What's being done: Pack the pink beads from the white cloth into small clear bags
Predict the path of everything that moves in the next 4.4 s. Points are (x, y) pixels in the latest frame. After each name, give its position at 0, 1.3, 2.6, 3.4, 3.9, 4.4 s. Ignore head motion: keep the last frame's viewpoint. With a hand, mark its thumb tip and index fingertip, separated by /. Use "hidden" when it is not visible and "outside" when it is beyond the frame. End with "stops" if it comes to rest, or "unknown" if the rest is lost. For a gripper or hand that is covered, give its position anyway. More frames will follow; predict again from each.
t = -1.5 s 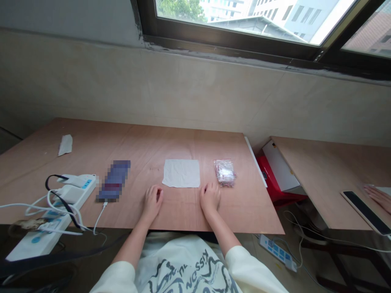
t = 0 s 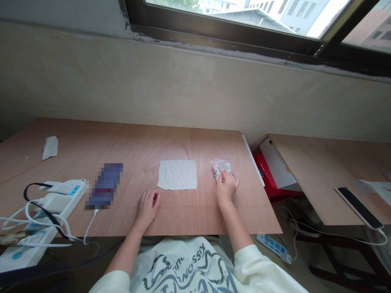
small clear zip bag: (221, 169) (170, 189) (171, 175) (180, 155) (170, 164) (167, 166)
left hand: (159, 196)/(160, 198) (173, 188)/(172, 192) (165, 173)/(161, 178) (170, 172)/(176, 166) (162, 160)/(162, 161) (161, 163)/(160, 163)
right hand: (223, 175)/(220, 172) (170, 185)/(173, 190) (175, 173)/(175, 176) (179, 154)/(177, 153) (175, 159)/(176, 159) (173, 163)/(174, 167)

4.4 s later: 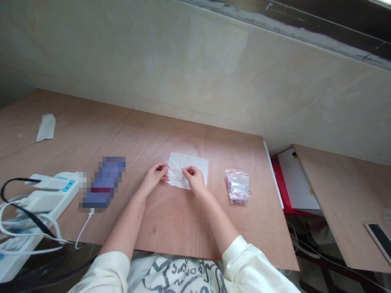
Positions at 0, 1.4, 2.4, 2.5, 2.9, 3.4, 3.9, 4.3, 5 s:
small clear zip bag: (176, 170) (177, 166) (181, 164) (181, 163) (182, 163) (180, 163) (179, 162) (182, 176) (190, 194)
left hand: (170, 167)/(168, 166) (171, 160)/(171, 161) (175, 156)/(177, 157) (175, 156)/(176, 157) (176, 156)/(178, 157) (173, 156)/(175, 157) (168, 157)/(170, 157) (177, 162)/(178, 160) (187, 178)/(186, 180)
right hand: (184, 168)/(185, 173) (187, 167)/(186, 173) (188, 163)/(189, 168) (188, 163)/(189, 168) (189, 162)/(190, 168) (188, 163)/(189, 168) (190, 161)/(190, 163) (193, 168)/(186, 164) (202, 181)/(202, 183)

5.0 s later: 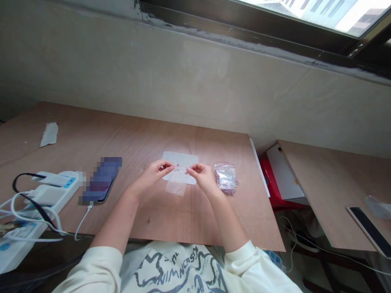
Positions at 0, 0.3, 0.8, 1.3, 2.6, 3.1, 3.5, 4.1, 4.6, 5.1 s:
small clear zip bag: (177, 180) (177, 176) (181, 175) (181, 178) (173, 175) (173, 173) (170, 168) (184, 142) stops
left hand: (174, 167)/(174, 170) (173, 165)/(173, 168) (178, 163)/(177, 167) (179, 166)/(178, 170) (168, 166)/(168, 169) (167, 160)/(167, 163) (166, 163)/(167, 167) (156, 168)/(158, 169) (160, 174)/(163, 171) (158, 176)/(160, 174)
right hand: (187, 168)/(188, 171) (186, 165)/(187, 169) (185, 162)/(184, 164) (187, 166)/(189, 168) (180, 164)/(180, 168) (172, 169)/(172, 171) (172, 166)/(174, 168) (186, 142)/(186, 142) (203, 151)/(208, 148) (221, 180)/(221, 178)

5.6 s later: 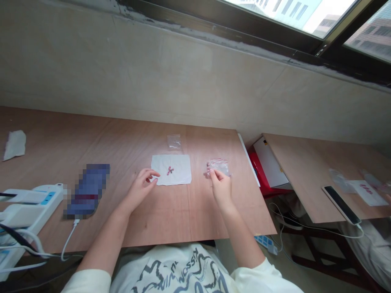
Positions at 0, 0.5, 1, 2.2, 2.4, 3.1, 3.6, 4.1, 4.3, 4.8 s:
small clear zip bag: (197, 175) (170, 176) (159, 180) (159, 179) (156, 179) (160, 173) (154, 178) (155, 173) stops
left hand: (158, 180)/(160, 178) (169, 181)/(172, 181) (164, 183)/(163, 185) (162, 178)/(161, 181) (160, 176)/(160, 181) (156, 175)/(153, 179) (148, 172)/(152, 177) (149, 171)/(148, 176) stops

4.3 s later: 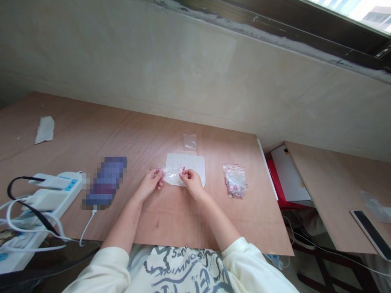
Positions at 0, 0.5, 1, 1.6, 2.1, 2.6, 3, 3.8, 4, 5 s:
small clear zip bag: (172, 173) (173, 172) (175, 167) (177, 165) (192, 163) (188, 182) (187, 180) (187, 167) (189, 165) (193, 138)
left hand: (166, 170)/(165, 175) (165, 168)/(163, 173) (168, 165)/(165, 173) (171, 162)/(169, 169) (162, 166)/(162, 169) (182, 173)/(180, 172) (181, 171)/(179, 174) (186, 159)/(184, 161) (187, 160)/(185, 162) (168, 161)/(168, 159)
right hand: (180, 174)/(183, 175) (182, 172)/(184, 175) (182, 171)/(185, 174) (183, 171)/(186, 175) (194, 167)/(194, 168) (194, 175)/(195, 175) (194, 171)/(195, 174) (187, 159)/(188, 159) (187, 159)/(189, 161) (195, 144)/(196, 146)

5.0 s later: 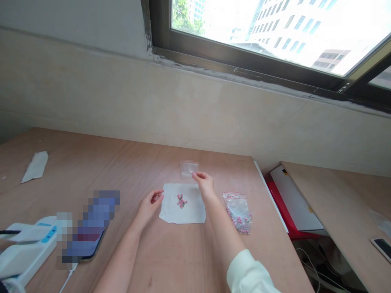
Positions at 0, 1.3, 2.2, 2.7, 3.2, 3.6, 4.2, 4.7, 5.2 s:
small clear zip bag: (238, 212) (239, 211) (178, 229) (176, 234) (177, 227) (178, 217) (175, 211) (176, 204) (171, 210)
left hand: (164, 195)/(164, 192) (164, 201)/(164, 199) (181, 223)/(178, 226) (183, 227)/(176, 233) (182, 217)/(179, 226) (184, 207)/(181, 216) (174, 206)/(170, 210) (168, 195)/(166, 198) (163, 206)/(161, 210)
right hand: (192, 174)/(193, 175) (242, 209)/(238, 206) (183, 218)/(187, 223) (180, 220)/(183, 226) (182, 217)/(184, 221) (182, 208)/(184, 213) (182, 203)/(184, 207) (182, 204)/(177, 205) (184, 202)/(185, 203)

